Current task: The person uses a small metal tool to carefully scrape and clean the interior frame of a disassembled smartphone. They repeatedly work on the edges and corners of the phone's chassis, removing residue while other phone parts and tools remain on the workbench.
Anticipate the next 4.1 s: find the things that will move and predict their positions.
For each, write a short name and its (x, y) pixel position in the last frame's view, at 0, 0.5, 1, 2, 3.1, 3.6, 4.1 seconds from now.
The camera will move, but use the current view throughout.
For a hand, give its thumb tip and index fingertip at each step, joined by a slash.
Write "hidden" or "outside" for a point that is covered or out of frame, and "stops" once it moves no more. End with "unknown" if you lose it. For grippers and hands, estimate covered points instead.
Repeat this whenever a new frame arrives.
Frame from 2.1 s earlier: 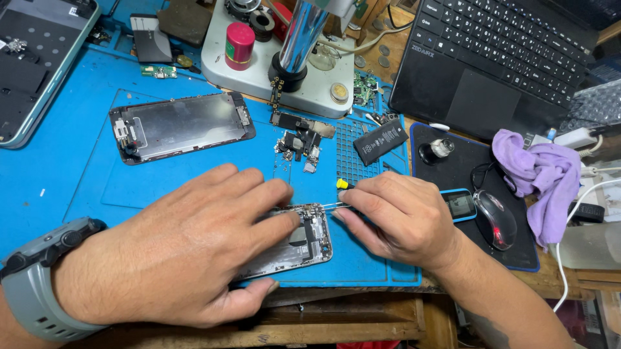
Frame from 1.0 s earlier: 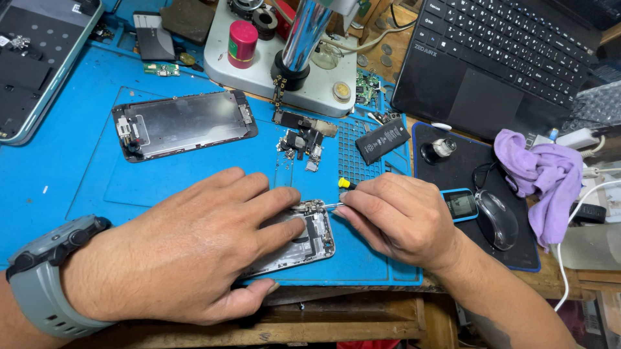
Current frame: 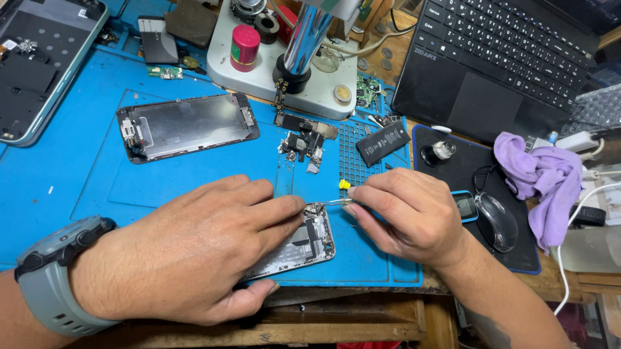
metal tweezers: (339, 202) (349, 203) (345, 205) (344, 206) (341, 207) (345, 181) (330, 160)
small flex cable: (313, 207) (314, 210) (314, 210) (314, 210) (317, 209) (313, 188) (300, 166)
left hand: (266, 292)/(292, 224) (266, 290)/(293, 226) (266, 290)/(293, 226) (265, 293)/(302, 221) (261, 293)/(299, 220) (274, 285)/(266, 224) (270, 281)/(262, 226)
right hand: (348, 203)/(356, 192) (356, 202)/(363, 189) (346, 207)/(359, 193) (347, 208)/(358, 196) (345, 210)/(357, 196) (350, 182)/(360, 172) (349, 172)/(337, 147)

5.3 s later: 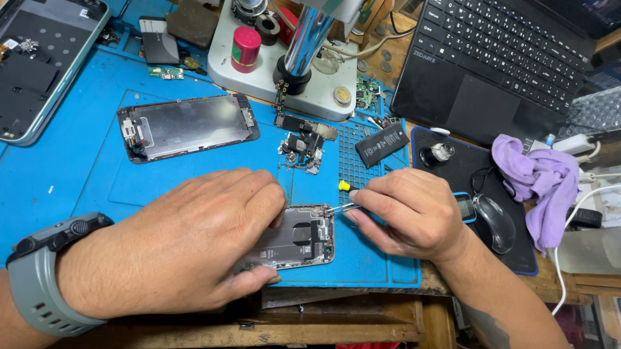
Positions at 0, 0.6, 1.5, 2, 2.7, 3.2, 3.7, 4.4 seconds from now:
metal tweezers: (344, 207) (341, 208) (337, 207) (335, 202) (344, 191) (342, 206) (338, 211) (345, 209)
left hand: (268, 279)/(266, 228) (266, 279)/(284, 205) (266, 278)/(275, 206) (266, 278)/(272, 207) (268, 271)/(253, 219) (263, 277)/(273, 209) (264, 276)/(266, 206) (264, 278)/(265, 205)
right hand: (346, 210)/(357, 196) (344, 210)/(351, 198) (340, 211)/(347, 199) (340, 209)/(346, 192) (349, 196)/(356, 183) (347, 210)/(352, 195) (343, 217)/(348, 201) (348, 212)/(355, 198)

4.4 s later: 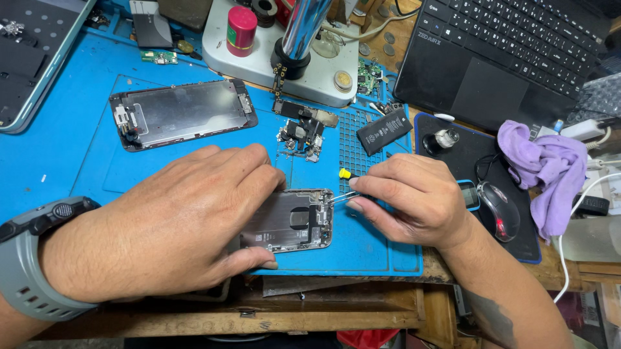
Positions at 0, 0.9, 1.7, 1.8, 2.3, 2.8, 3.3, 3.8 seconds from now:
metal tweezers: (345, 197) (354, 207) (355, 191) (351, 193) (340, 193) (347, 196) (349, 197) (354, 211)
left hand: (264, 266)/(265, 192) (263, 265)/(262, 195) (264, 260)/(262, 194) (264, 260)/(262, 194) (262, 260)/(264, 190) (259, 256)/(278, 186) (259, 254)/(279, 183) (260, 251)/(284, 189)
right hand: (349, 200)/(356, 185) (357, 207)/(366, 195) (368, 189)/(367, 174) (358, 194)/(360, 177) (348, 195)/(353, 182) (355, 193)/(357, 180) (355, 193)/(357, 181) (359, 204)/(364, 191)

